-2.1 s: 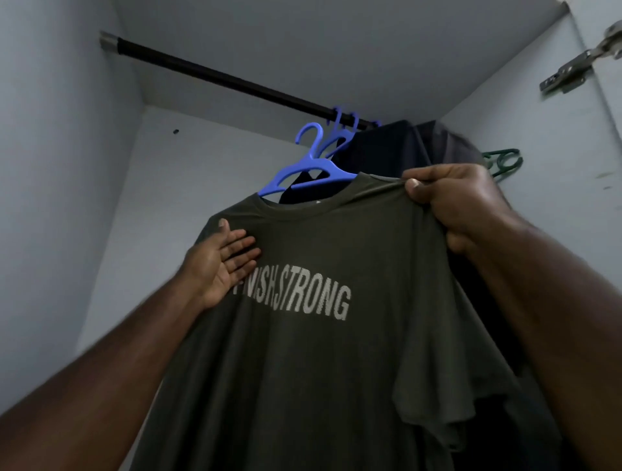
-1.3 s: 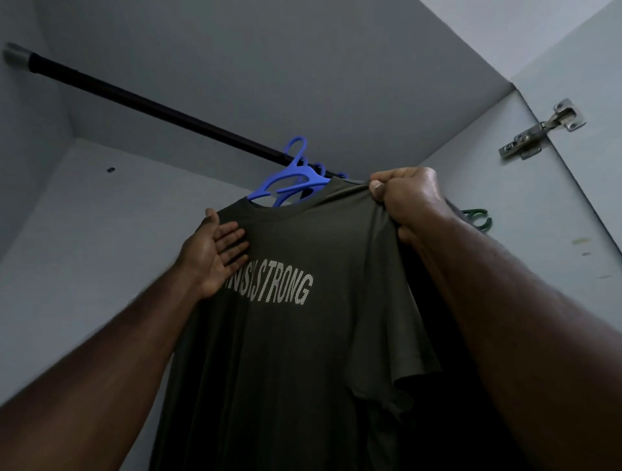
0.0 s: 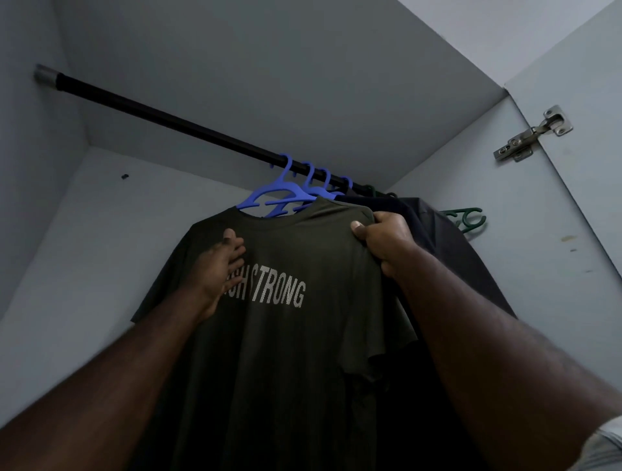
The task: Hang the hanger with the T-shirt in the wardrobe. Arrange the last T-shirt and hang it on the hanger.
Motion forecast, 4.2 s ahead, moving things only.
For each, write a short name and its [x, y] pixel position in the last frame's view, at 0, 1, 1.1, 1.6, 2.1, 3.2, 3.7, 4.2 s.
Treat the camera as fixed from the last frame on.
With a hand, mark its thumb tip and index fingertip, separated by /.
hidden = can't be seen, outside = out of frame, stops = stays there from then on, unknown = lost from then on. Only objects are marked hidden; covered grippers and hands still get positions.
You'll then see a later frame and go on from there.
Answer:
dark green printed T-shirt: [270, 320] [275, 381] [275, 381] hidden hidden hidden hidden hidden
blue plastic hanger: [279, 185] [298, 176] [298, 176] hidden hidden hidden hidden hidden
left hand: [233, 232]/[244, 236] [548, 364]/[475, 288] outside/[556, 287] unknown
right hand: [352, 222]/[356, 220] [612, 389]/[588, 278] outside unknown

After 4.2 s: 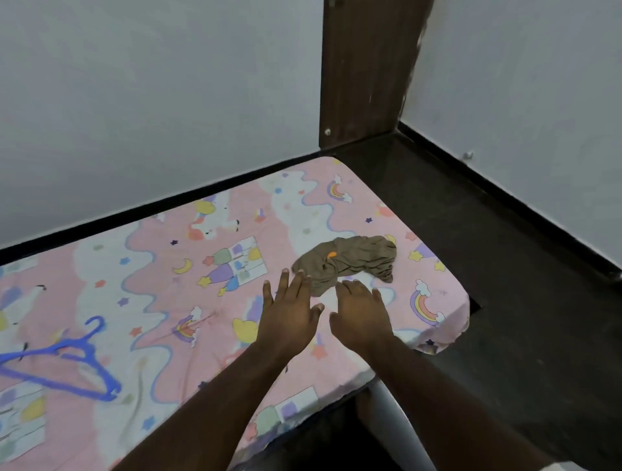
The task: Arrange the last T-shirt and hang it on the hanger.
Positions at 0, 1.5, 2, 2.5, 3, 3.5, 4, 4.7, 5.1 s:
brown T-shirt with orange print: [346, 260] [339, 262] [235, 317] [228, 322] [224, 312] [205, 287] [180, 241] [185, 232] [168, 208]
left hand: [320, 300]/[307, 273] [311, 272]/[308, 276] [199, 352]/[199, 359] [203, 345]/[206, 343] [197, 312]/[202, 301] [171, 242]/[178, 236] [142, 148]/[144, 147] [101, 83]/[107, 85] [65, 100]/[67, 101]
right hand: [337, 311]/[340, 283] [324, 275]/[322, 282] [283, 311]/[284, 318] [244, 306]/[251, 313] [217, 263]/[217, 265] [189, 212]/[184, 213] [159, 131]/[153, 132] [160, 156]/[166, 152] [136, 68]/[133, 63]

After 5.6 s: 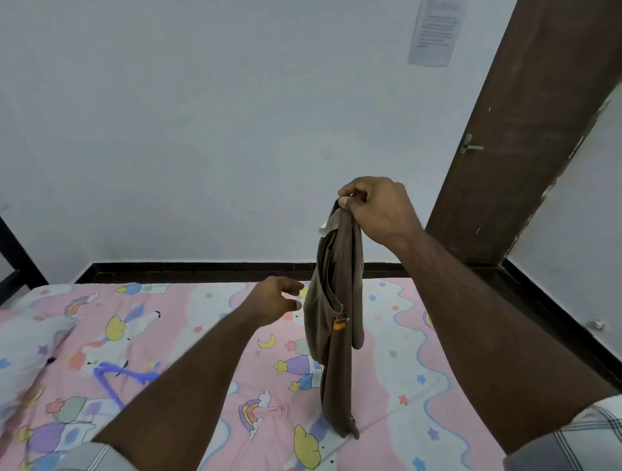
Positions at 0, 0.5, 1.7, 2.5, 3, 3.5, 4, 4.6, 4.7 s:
brown T-shirt with orange print: [335, 313] [337, 310] [302, 298] [293, 400] [287, 383] [281, 388] stops
blue plastic hanger: [144, 377] [144, 377] [144, 377] [144, 377] [144, 377] [144, 377] [159, 375] [188, 356] [209, 348]
left hand: [299, 305]/[301, 287] [329, 299]/[324, 281] [264, 174]/[270, 181] [254, 355]/[253, 362] [257, 327]/[253, 326] [233, 378]/[226, 386] [151, 425]/[143, 424] [169, 387]/[170, 386] [186, 377]/[188, 375]
right hand: [348, 196]/[341, 195] [357, 190]/[352, 186] [398, 210]/[391, 218] [350, 357]/[346, 362] [321, 326]/[320, 321] [275, 376]/[277, 376] [175, 416]/[182, 409] [227, 390]/[220, 388] [254, 372]/[248, 370]

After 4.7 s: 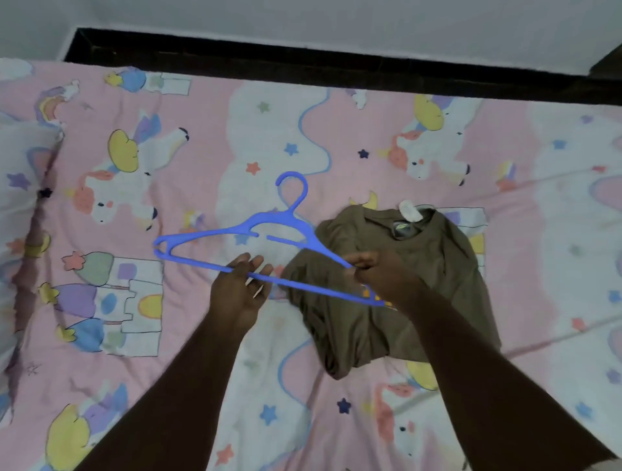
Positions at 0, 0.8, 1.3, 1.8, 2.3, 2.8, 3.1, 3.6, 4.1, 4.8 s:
blue plastic hanger: [280, 216] [398, 210] [392, 197] [395, 199] [393, 187] [438, 168] [433, 174] [452, 170] [447, 169] [389, 172]
left hand: [248, 261]/[251, 258] [370, 243]/[375, 237] [372, 243]/[380, 235] [379, 240]/[389, 234] [380, 230]/[388, 225] [371, 231]/[370, 233] [365, 224]/[367, 228] [370, 230]/[370, 231] [362, 229]/[366, 237] [373, 218]/[375, 225]
right hand: [360, 268]/[349, 260] [484, 244]/[522, 230] [421, 198]/[418, 200] [420, 187]/[412, 182] [421, 223]/[418, 222] [465, 207]/[461, 206] [459, 212]/[454, 212] [434, 219]/[430, 216] [434, 220]/[432, 216] [386, 234]/[386, 227]

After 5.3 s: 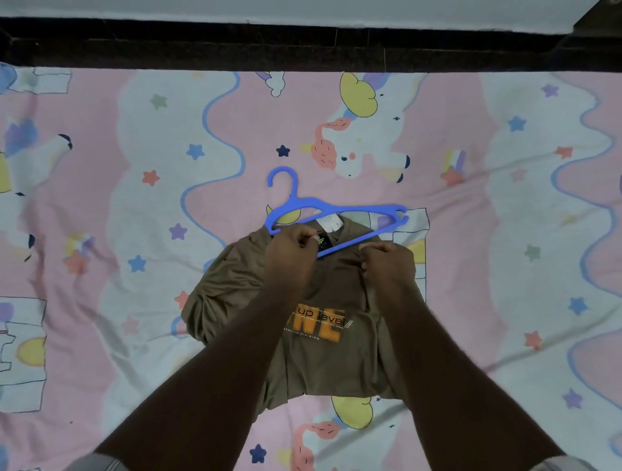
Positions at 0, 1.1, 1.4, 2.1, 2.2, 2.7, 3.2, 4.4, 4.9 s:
brown T-shirt with orange print: [311, 319] [301, 315] [303, 314] [306, 316] [304, 315] [305, 315] [309, 313] [299, 322] [292, 353]
blue plastic hanger: [295, 203] [264, 211] [272, 212] [269, 212] [265, 213] [246, 218] [256, 232] [291, 230] [283, 239]
left hand: [311, 237]/[314, 236] [297, 258]/[301, 254] [297, 257]/[299, 252] [337, 211]/[349, 203] [336, 208]/[347, 205] [324, 215]/[334, 212] [329, 241]/[336, 239] [272, 183]/[274, 186] [241, 170]/[266, 169]
right hand: [364, 248]/[359, 249] [373, 232]/[370, 240] [382, 233]/[379, 237] [376, 236]/[373, 232] [371, 240]/[367, 236] [405, 231]/[395, 232] [410, 214]/[403, 211] [344, 238]/[336, 239] [362, 257]/[349, 247]

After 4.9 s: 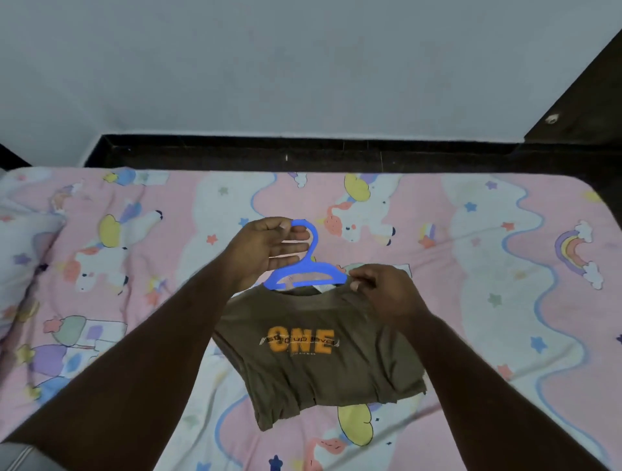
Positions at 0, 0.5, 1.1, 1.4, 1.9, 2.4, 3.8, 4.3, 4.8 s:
brown T-shirt with orange print: [309, 345] [226, 405] hidden hidden hidden hidden hidden hidden hidden
blue plastic hanger: [307, 266] [202, 205] hidden hidden hidden hidden hidden hidden hidden
left hand: [287, 227]/[299, 228] [76, 39]/[151, 62] unknown
right hand: [355, 283]/[347, 277] [359, 238]/[339, 211] unknown

